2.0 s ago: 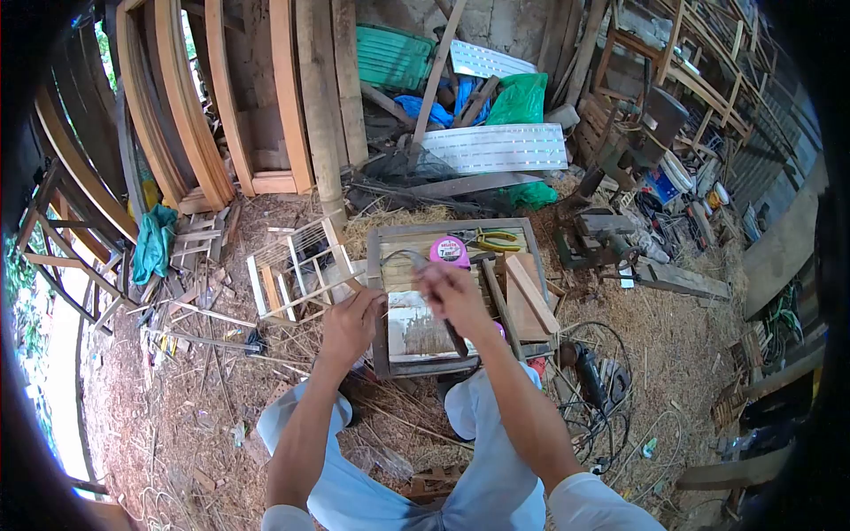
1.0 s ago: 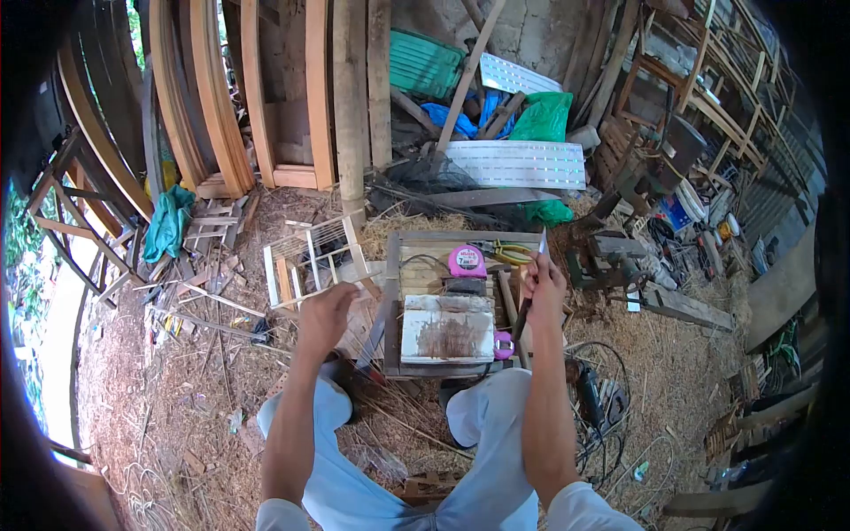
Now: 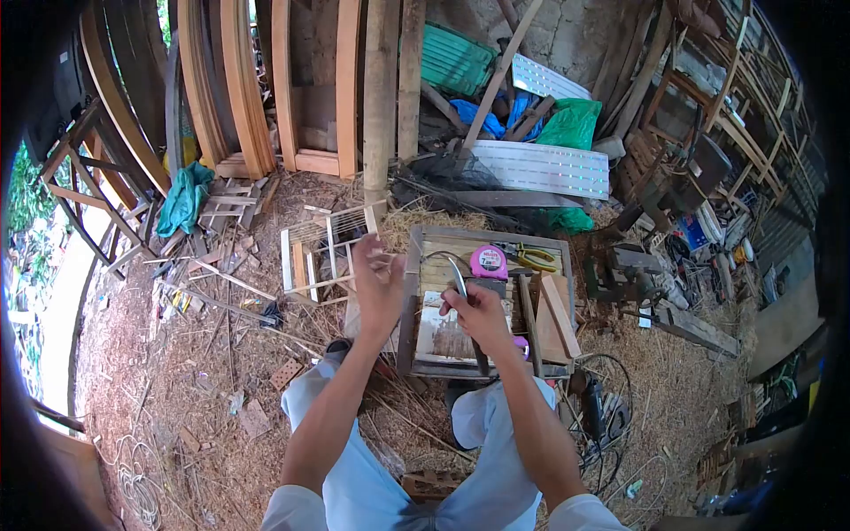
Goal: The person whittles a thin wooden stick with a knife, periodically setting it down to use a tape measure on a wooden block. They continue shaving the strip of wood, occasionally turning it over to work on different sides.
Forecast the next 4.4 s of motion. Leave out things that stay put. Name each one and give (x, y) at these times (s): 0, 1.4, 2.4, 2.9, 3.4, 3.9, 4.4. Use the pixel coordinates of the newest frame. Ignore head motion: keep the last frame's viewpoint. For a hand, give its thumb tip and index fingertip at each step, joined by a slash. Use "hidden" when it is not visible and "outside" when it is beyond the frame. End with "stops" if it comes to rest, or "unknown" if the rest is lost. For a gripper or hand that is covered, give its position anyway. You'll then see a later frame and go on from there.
knife with a long dark handle: (469, 312) (491, 304) (461, 316) (497, 308) (493, 307) (525, 311) (526, 298)
thin wooden stick: (409, 284) (438, 295) (427, 293) (438, 296) (432, 296) (397, 283) (397, 269)
left hand: (401, 257)/(394, 243) (411, 295)/(414, 289) (412, 290)/(414, 283) (403, 299)/(405, 293) (394, 301)/(396, 297) (352, 288)/(354, 284) (359, 279)/(362, 276)
right hand: (448, 290)/(446, 299) (490, 270)/(471, 276) (453, 282)/(440, 279) (492, 273)/(474, 284) (484, 270)/(471, 285) (538, 263)/(519, 266) (541, 258)/(533, 246)

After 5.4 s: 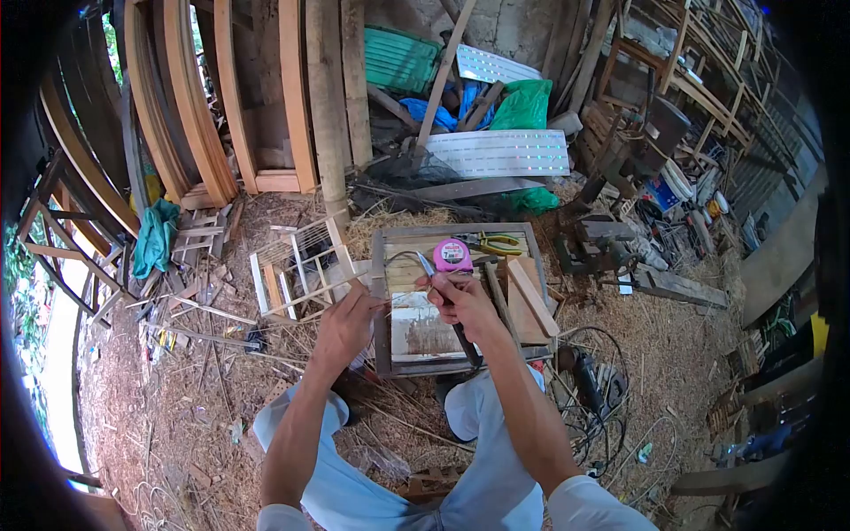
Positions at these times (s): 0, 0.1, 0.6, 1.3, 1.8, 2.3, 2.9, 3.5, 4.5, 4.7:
knife with a long dark handle: (449, 308) (450, 308) (470, 310) (517, 296) (484, 287) (467, 292) (464, 296) (506, 287) (536, 286) (460, 287)
thin wooden stick: (402, 295) (403, 294) (374, 285) (358, 277) (428, 289) (423, 284) (409, 290) (407, 273) (381, 267) (412, 282)
left hand: (374, 307)/(377, 301) (374, 312)/(375, 306) (354, 296)/(354, 289) (345, 303)/(345, 298) (392, 296)/(393, 290) (395, 282)/(395, 278) (382, 287)/(382, 285) (367, 277)/(367, 272) (342, 270)/(342, 263) (387, 285)/(392, 279)
right hand: (438, 274)/(423, 284) (434, 276)/(422, 286) (458, 263)/(445, 270) (508, 245)/(491, 251) (475, 256)/(462, 264) (452, 263)/(441, 270) (450, 270)/(444, 263) (509, 247)/(501, 245) (547, 242)/(527, 247) (439, 275)/(444, 262)

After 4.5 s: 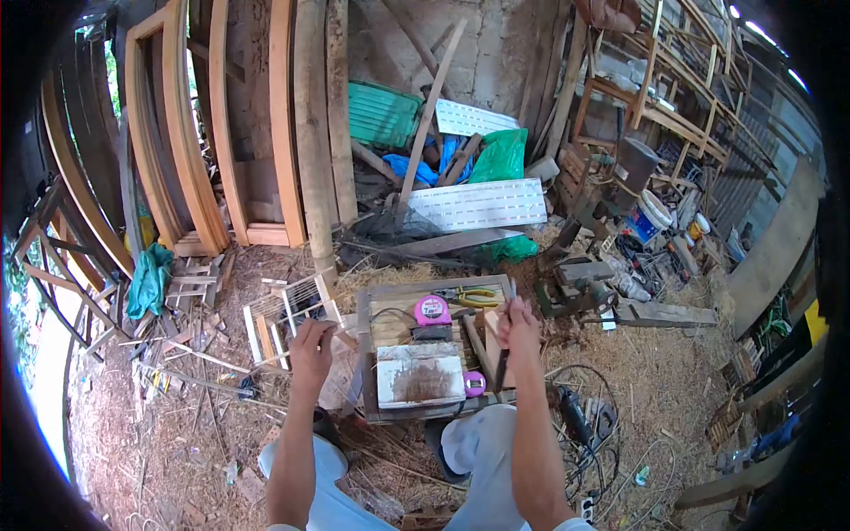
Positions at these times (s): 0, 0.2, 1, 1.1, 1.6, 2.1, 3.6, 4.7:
knife with a long dark handle: (507, 336) (436, 341) (440, 366) (455, 360) (520, 329) (408, 355) (469, 328) (449, 350)
thin wooden stick: (365, 325) (393, 338) (383, 341) (382, 347) (313, 342) (384, 351) (397, 344) (405, 351)
left hand: (331, 328)/(330, 322) (371, 342)/(375, 336) (363, 347)/(364, 343) (359, 350)/(361, 345) (275, 337)/(276, 333) (373, 352)/(375, 348) (349, 356)/(348, 355) (377, 360)/(379, 359)
right hand: (516, 295)/(498, 302) (417, 332)/(421, 320) (406, 339)/(403, 336) (412, 340)/(408, 337) (503, 306)/(501, 301) (395, 333)/(382, 334) (461, 308)/(448, 311) (430, 326)/(419, 332)

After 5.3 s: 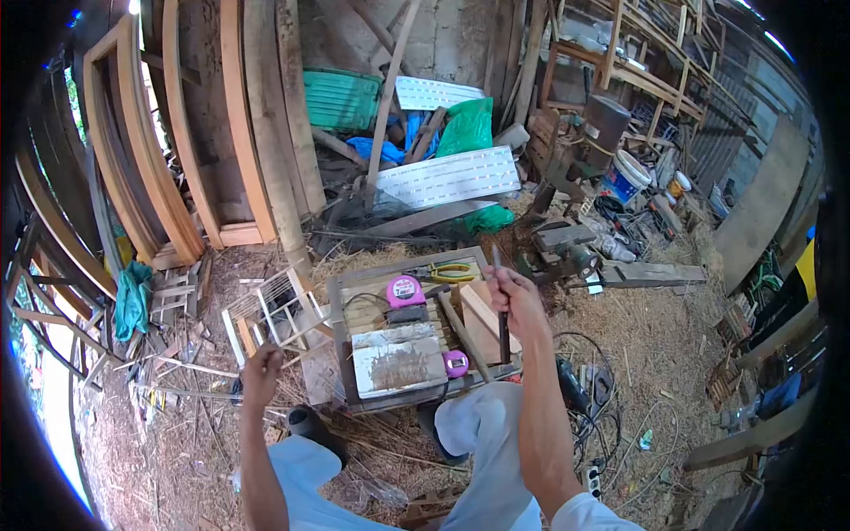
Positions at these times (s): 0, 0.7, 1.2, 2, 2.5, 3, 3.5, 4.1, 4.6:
knife with a long dark handle: (502, 305) (419, 333) (485, 318) (469, 318) (415, 329) (428, 332) (389, 349) (407, 342) (455, 308)
thin wooden stick: (308, 350) (378, 330) (384, 336) (343, 334) (371, 328) (368, 329) (361, 337) (361, 339) (357, 345)
left hand: (278, 351)/(281, 351) (364, 340)/(361, 337) (331, 358)/(331, 356) (321, 340)/(324, 333) (341, 345)/(343, 339) (329, 352)/(329, 347) (353, 348)/(354, 337) (346, 344)/(347, 342) (333, 358)/(332, 353)
right hand: (504, 266)/(491, 266) (398, 305)/(389, 310) (474, 277)/(463, 280) (460, 272)/(449, 277) (398, 303)/(390, 307) (412, 294)/(403, 297) (371, 319)/(361, 322) (388, 312)/(380, 317) (440, 278)/(427, 284)

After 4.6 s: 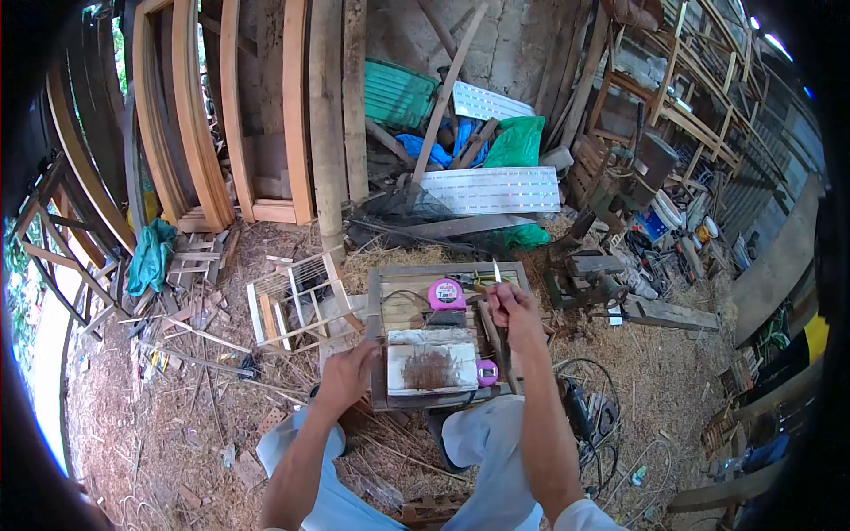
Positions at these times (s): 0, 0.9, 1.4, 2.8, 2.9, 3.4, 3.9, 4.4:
knife with a long dark handle: (503, 317) (450, 333) (436, 345) (527, 286) (510, 293) (446, 326) (456, 328) (449, 357)
thin wooden stick: (402, 341) (419, 338) (408, 322) (395, 282) (376, 287) (400, 327) (412, 320) (420, 333)
left hand: (375, 350)/(376, 346) (407, 347)/(408, 343) (395, 327)/(396, 320) (296, 326)/(294, 318) (299, 315)/(300, 308) (364, 315)/(366, 317) (398, 322)/(392, 313) (409, 336)/(409, 330)
right hand: (494, 287)/(480, 290) (437, 315)/(428, 323) (423, 312)/(411, 304) (519, 229)/(512, 244) (509, 235)/(498, 244) (424, 325)/(424, 321) (441, 323)/(439, 316) (439, 320)/(425, 316)

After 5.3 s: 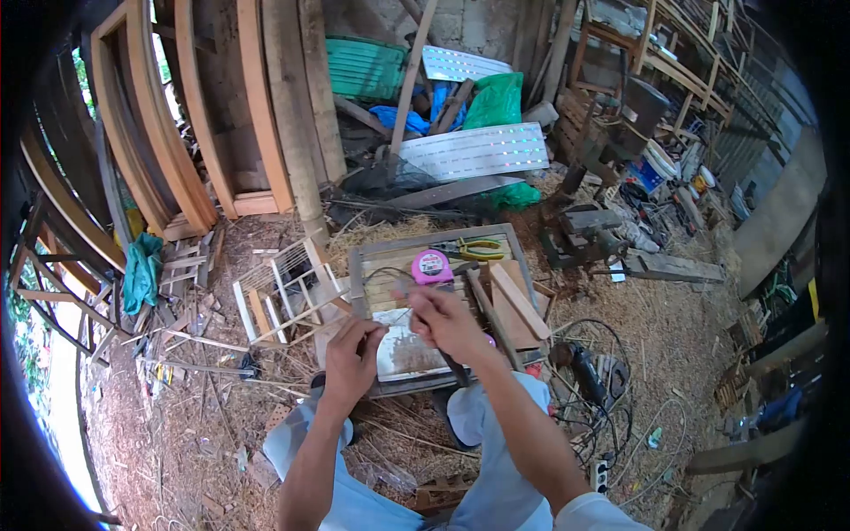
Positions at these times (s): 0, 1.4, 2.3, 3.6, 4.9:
knife with a long dark handle: (437, 337) (484, 321) (482, 315) (435, 331) (438, 337)
thin wooden stick: (396, 325) (367, 323) (381, 319) (397, 324) (393, 326)
left hand: (379, 328)/(377, 328) (338, 330)/(338, 327) (352, 331)/(350, 324) (379, 331)/(380, 325) (361, 351)/(370, 333)
right hand: (412, 295)/(398, 297) (476, 276)/(462, 281) (470, 260)/(473, 270) (420, 287)/(406, 292) (419, 294)/(405, 303)

